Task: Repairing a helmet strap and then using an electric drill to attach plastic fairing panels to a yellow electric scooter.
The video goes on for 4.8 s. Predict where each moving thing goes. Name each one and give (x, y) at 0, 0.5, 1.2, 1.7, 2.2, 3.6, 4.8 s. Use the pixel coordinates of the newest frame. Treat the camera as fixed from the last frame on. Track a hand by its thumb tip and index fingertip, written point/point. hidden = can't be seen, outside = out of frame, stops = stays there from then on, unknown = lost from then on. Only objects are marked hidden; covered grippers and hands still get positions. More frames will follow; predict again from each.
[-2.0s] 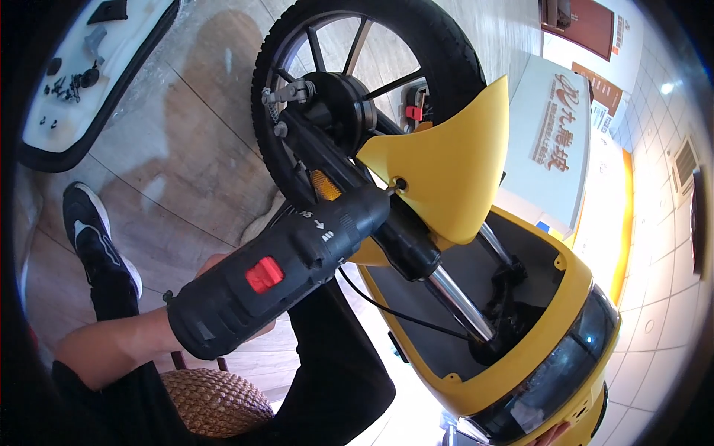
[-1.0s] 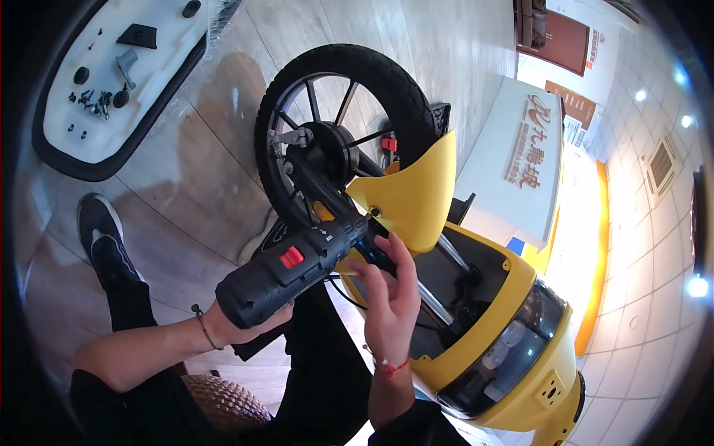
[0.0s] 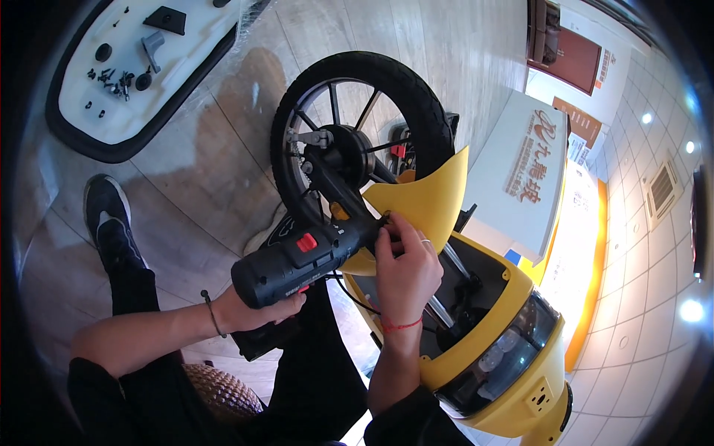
black cordless drill: (301, 261) (299, 262) (60, 209) (74, 212) (72, 218) (86, 212) (71, 220)
small dark screw: (385, 219) hidden hidden (158, 115) hidden hidden hidden
left hand: (299, 302)/(308, 288) (297, 307)/(309, 292) (73, 242)/(93, 206) (90, 257)/(112, 222) (90, 259)/(108, 223) (102, 253)/(119, 225) (84, 257)/(101, 231)
right hand: (389, 233)/(394, 219) (391, 231)/(394, 223) (154, 124)/(162, 114) (157, 118)/(159, 109) (184, 160)/(188, 159) (158, 207)/(161, 203) outside

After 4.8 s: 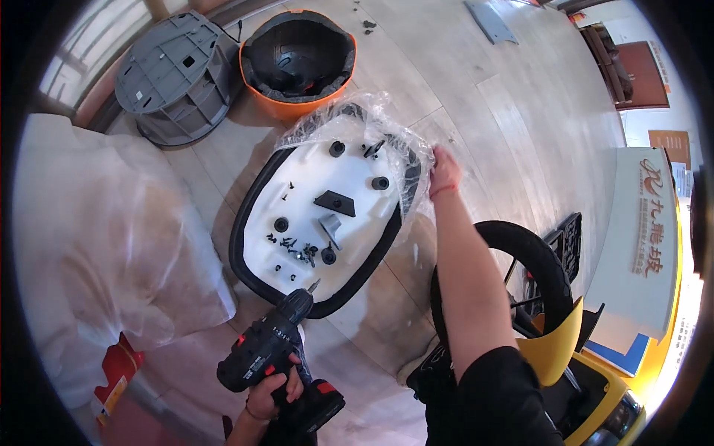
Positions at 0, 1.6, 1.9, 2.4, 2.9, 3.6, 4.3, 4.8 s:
black cordless drill: (266, 348) (423, 428) (427, 419) (431, 411) (436, 412) (444, 419) (441, 419) (436, 418)
left hand: (280, 377)/(294, 359) (414, 428)/(422, 418) (420, 422)/(425, 406) (425, 414)/(431, 400) (429, 414)/(435, 401) (430, 413)/(433, 399) (431, 418)/(432, 404) (429, 422)/(432, 405)
right hand: (434, 150)/(429, 151) (490, 434)/(507, 412) (513, 391)/(552, 377) (500, 381)/(553, 371) (501, 381)/(551, 372) (500, 388)/(546, 374) (490, 401)/(492, 390) (506, 375)/(490, 363)

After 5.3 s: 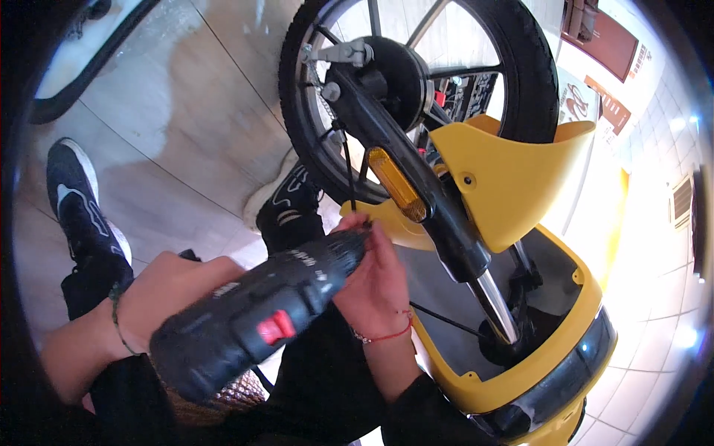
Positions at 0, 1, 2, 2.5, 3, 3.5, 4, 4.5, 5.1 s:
black cordless drill: (257, 312) (110, 240) (113, 235) (121, 238) (99, 254) (73, 258) (78, 254) hidden hidden
yellow plastic front fender: (508, 181) (508, 181) (508, 181) (508, 181) (481, 162) (543, 227) hidden hidden hidden
left hand: (232, 332)/(234, 290) (135, 294)/(133, 282) (131, 279)/(135, 250) (137, 286)/(144, 254) (119, 295)/(122, 273) (95, 310)/(99, 278) (100, 303)/(106, 258) unknown
right hand: (379, 222)/(360, 212) (263, 17)/(253, 29) (225, 261)/(233, 242) (507, 245)/(589, 210) (471, 191)/(552, 130) (527, 253)/(597, 171) unknown

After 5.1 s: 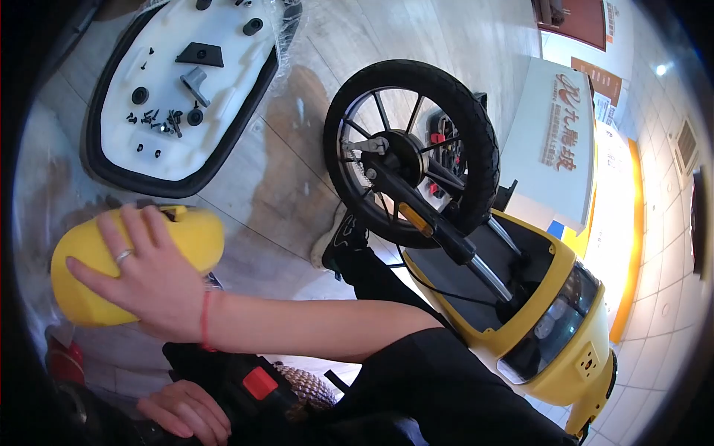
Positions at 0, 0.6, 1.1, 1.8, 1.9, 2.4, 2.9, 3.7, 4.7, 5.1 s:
black cordless drill: (139, 421) (129, 389) (134, 373) (136, 365) (138, 362) (139, 364) (148, 337) (162, 323) (175, 305) (176, 307)
yellow plastic front fender: (128, 262) (136, 260) (132, 276) (101, 269) stops
left hand: outside/(182, 429) (195, 433)/(173, 385) (193, 419)/(173, 372) (193, 407)/(172, 361) (196, 409)/(176, 362) (200, 412)/(180, 356) (199, 402)/(193, 334) (204, 384)/(196, 325) (217, 368)/(210, 306) (207, 389)/(216, 311)
right hand: (124, 297)/(80, 259) (171, 276)/(151, 247) (166, 273)/(159, 217) (199, 271)/(191, 258) (237, 229)/(236, 223) (340, 147)/(349, 145) (345, 146)/(351, 142) (273, 220)/(271, 215) (361, 182)/(362, 171) (355, 188)/(360, 173)

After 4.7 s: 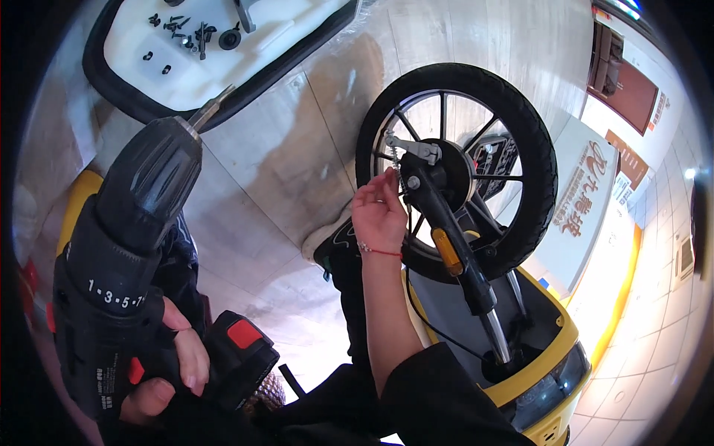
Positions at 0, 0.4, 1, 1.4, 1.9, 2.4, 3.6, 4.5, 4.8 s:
black cordless drill: (125, 290) (125, 295) (119, 295) (116, 285) (153, 337) hidden outside outside (387, 440)
left hand: (170, 391)/(173, 303) (155, 414)/(179, 315) (167, 397)/(177, 323) (172, 388)/(163, 299) (200, 403)/(185, 308) outside outside outside (137, 438)/(124, 428)
right hand: (391, 185)/(396, 173) (384, 190)/(394, 175) (408, 178)/(398, 168) (310, 209)/(300, 228) (287, 284)/(288, 301) (298, 403)/(295, 405) outside outside outside/(382, 445)

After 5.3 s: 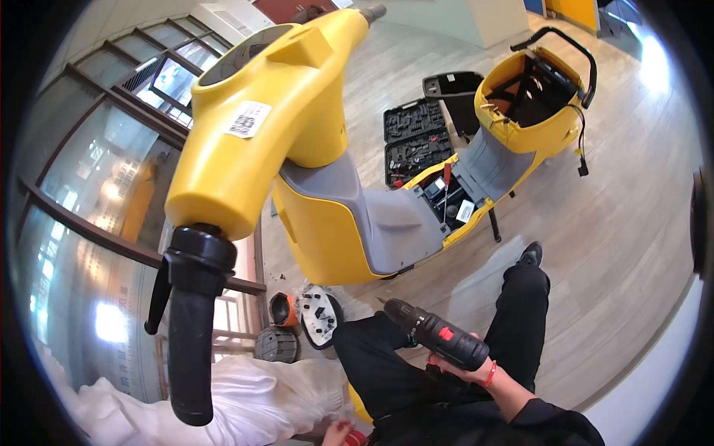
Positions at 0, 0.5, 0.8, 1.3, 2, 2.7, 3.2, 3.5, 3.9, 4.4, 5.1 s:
black cordless drill: (437, 339) (400, 318) (371, 297) (338, 288) (315, 273) (305, 267) (303, 266) (306, 267) (372, 293) (448, 336) (446, 365)
left hand: (350, 421)/(349, 417) (88, 371)/(84, 332) (217, 355)/(132, 268) (200, 373)/(164, 319) (205, 373)/(152, 324) (195, 383)/(143, 330) (195, 381)/(142, 325) (201, 369)/(144, 313) (210, 336)/(169, 259) (371, 350)/(378, 313) (384, 314)/(392, 325)
right hand: (431, 361)/(434, 354) (395, 353)/(384, 337) (388, 339)/(350, 328) (371, 312)/(317, 333) (354, 293)/(307, 321) (348, 284)/(307, 312) (346, 285)/(307, 314) (351, 288)/(312, 315) (400, 315)/(367, 327) (460, 363)/(431, 366) (429, 388)/(426, 372)

